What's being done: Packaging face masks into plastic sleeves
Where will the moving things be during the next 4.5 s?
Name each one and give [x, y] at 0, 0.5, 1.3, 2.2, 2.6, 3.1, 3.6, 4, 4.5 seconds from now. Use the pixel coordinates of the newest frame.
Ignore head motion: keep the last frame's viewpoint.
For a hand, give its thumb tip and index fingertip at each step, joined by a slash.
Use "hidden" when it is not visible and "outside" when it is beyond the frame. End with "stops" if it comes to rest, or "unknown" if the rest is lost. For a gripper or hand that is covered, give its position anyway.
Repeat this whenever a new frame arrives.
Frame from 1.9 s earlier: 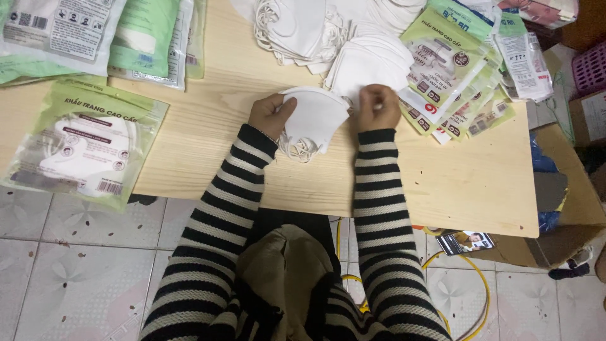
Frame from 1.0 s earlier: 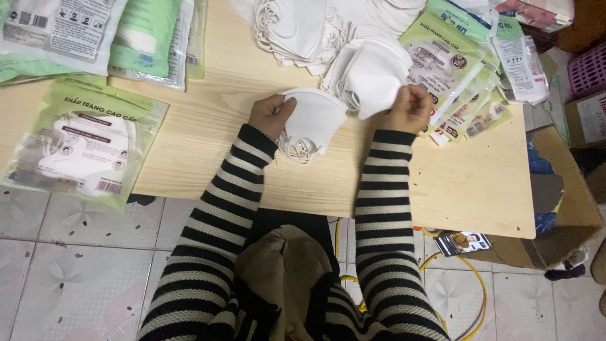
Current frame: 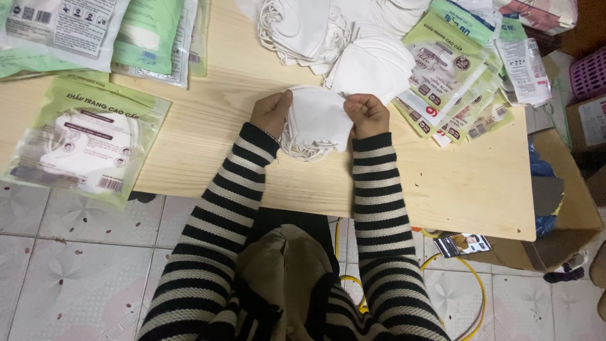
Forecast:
stack of white face masks: [309, 131] [309, 131] [310, 131] [314, 120] [308, 117] [311, 133] [304, 122] [303, 121] [313, 114]
white face mask: [367, 70] [367, 70] [367, 70] [359, 77] [358, 91] [322, 114] [277, 66] [251, 89] [314, 109]
left hand: [286, 94]/[294, 108] [287, 94]/[293, 106] [291, 98]/[296, 90] [293, 97]/[294, 92] [289, 93]/[289, 79] [298, 99]/[298, 85] [247, 75]/[254, 50] [247, 82]/[254, 69] [289, 91]/[287, 73]
right hand: [347, 100]/[353, 97] [344, 99]/[350, 97] [347, 97]/[352, 94] [379, 84]/[384, 83] [375, 93]/[380, 91] [344, 104]/[350, 99] [312, 121]/[325, 99] [310, 127]/[320, 101] [369, 97]/[399, 73]

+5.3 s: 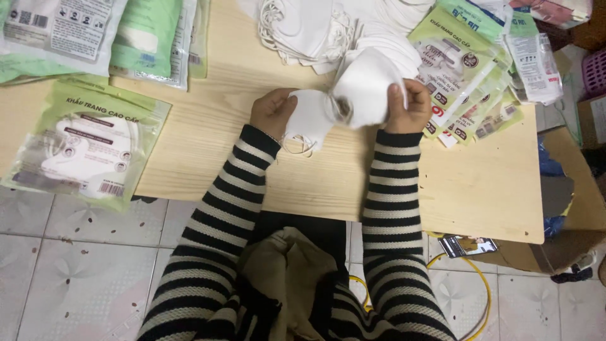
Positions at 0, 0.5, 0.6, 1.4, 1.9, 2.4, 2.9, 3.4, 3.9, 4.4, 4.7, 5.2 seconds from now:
white face mask: [367, 89] [321, 116] [319, 115] [317, 123] [324, 121] [321, 119] hidden hidden hidden hidden hidden hidden
white face mask: hidden [371, 76] [371, 76] [371, 76] [371, 76] [371, 76] [365, 76] [375, 92] [321, 117] [327, 116] [323, 118] [322, 117]
right hand: [396, 83]/[405, 81] [340, 103]/[346, 102] [337, 105]/[342, 105] [333, 109]/[337, 112] [353, 106]/[361, 104] [342, 102]/[346, 93] [373, 88]/[393, 60] [402, 79]/[415, 72] [340, 100]/[350, 96] [354, 101]/[364, 101] [347, 102]/[355, 99] [372, 81]/[381, 77]

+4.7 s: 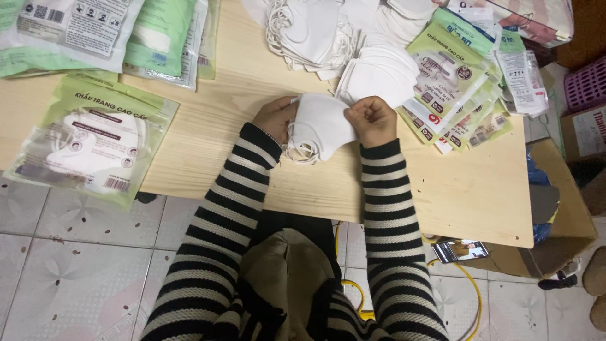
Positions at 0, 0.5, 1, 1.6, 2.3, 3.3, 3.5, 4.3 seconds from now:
white face mask: [373, 81] [373, 81] [366, 89] [347, 114] [322, 124] [324, 123] [324, 123] hidden
white face mask: hidden hidden hidden hidden [372, 80] [364, 84] [363, 89] [326, 125]
right hand: [347, 109]/[355, 106] [371, 90]/[380, 86] [379, 95]/[392, 89] [372, 99]/[383, 94] [338, 114]/[345, 111] [373, 101]/[393, 84] [390, 90]/[392, 91] [375, 93]/[380, 89]

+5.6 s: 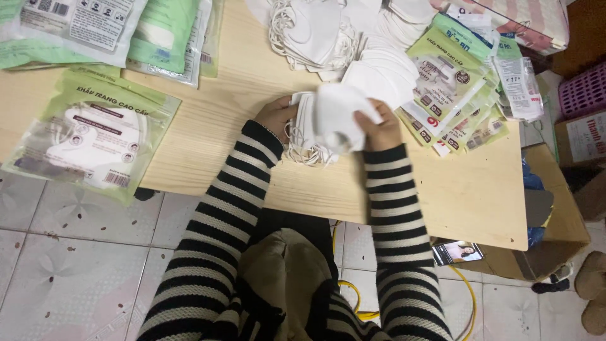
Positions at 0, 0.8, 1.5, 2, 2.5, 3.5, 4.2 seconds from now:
stack of white face masks: [308, 130] [319, 123] [329, 119] [326, 116] [303, 89] [341, 136] [346, 133]
white face mask: hidden hidden [318, 169] [318, 169] [305, 180] [340, 148] hidden
left hand: [307, 104]/[305, 98] [299, 109]/[305, 95] [312, 93]/[322, 101] [328, 127]/[321, 112] [305, 105]/[296, 94] [331, 138]/[337, 131] [341, 157]/[337, 122]
right hand: [356, 112]/[365, 103] [347, 141]/[345, 106] [341, 132]/[346, 134] [337, 129]/[342, 117] [304, 227]/[310, 172] [363, 131]/[367, 116] [339, 147]/[383, 112]

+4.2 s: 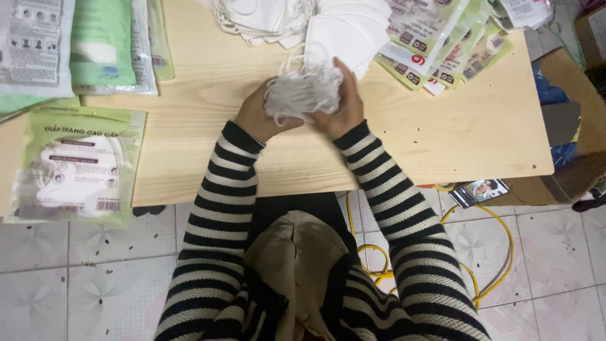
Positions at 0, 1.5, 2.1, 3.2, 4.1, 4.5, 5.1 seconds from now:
stack of white face masks: [303, 95] [300, 95] [300, 116] [295, 120] stops
left hand: [304, 123]/[291, 85] [308, 111]/[265, 52] [262, 50]/[300, 88] [284, 113]/[282, 94] [283, 115]/[281, 97] stops
right hand: [300, 113]/[336, 60] [294, 113]/[338, 57] [316, 119]/[318, 77] [319, 109]/[316, 97] [316, 115]/[309, 104] [314, 121]/[308, 102] [315, 113]/[309, 104]

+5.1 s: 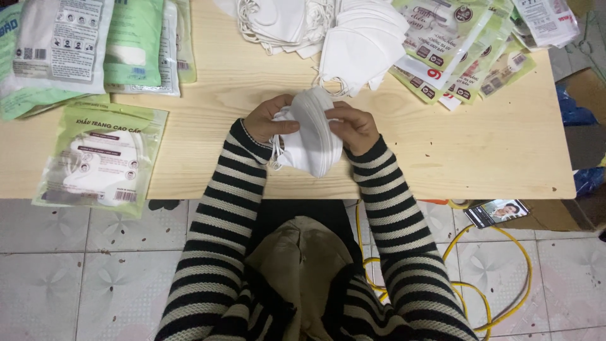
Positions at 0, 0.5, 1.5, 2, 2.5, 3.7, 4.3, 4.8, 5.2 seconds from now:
stack of white face masks: [309, 133] [309, 134] [309, 133] [309, 134] [310, 133] [307, 131] [280, 93] [285, 94] [286, 97]
green printed plastic sleeve: [440, 22] [440, 22] [440, 22] [440, 22] [440, 22] [440, 22] [440, 22] [446, 17] [506, 21]
left hand: [299, 125]/[297, 108] [300, 124]/[300, 108] [299, 122]/[302, 107] [300, 122]/[302, 107] [301, 121]/[302, 106] [299, 121]/[300, 104] [263, 86]/[266, 68] [266, 92]/[267, 73] [265, 94]/[263, 76]
right hand: [329, 123]/[324, 114] [329, 123]/[328, 100] [330, 128]/[324, 113] [332, 125]/[322, 118] [331, 122]/[325, 113] [332, 121]/[328, 95] [398, 81]/[401, 75] [441, 73]/[443, 67] [491, 68]/[499, 68]

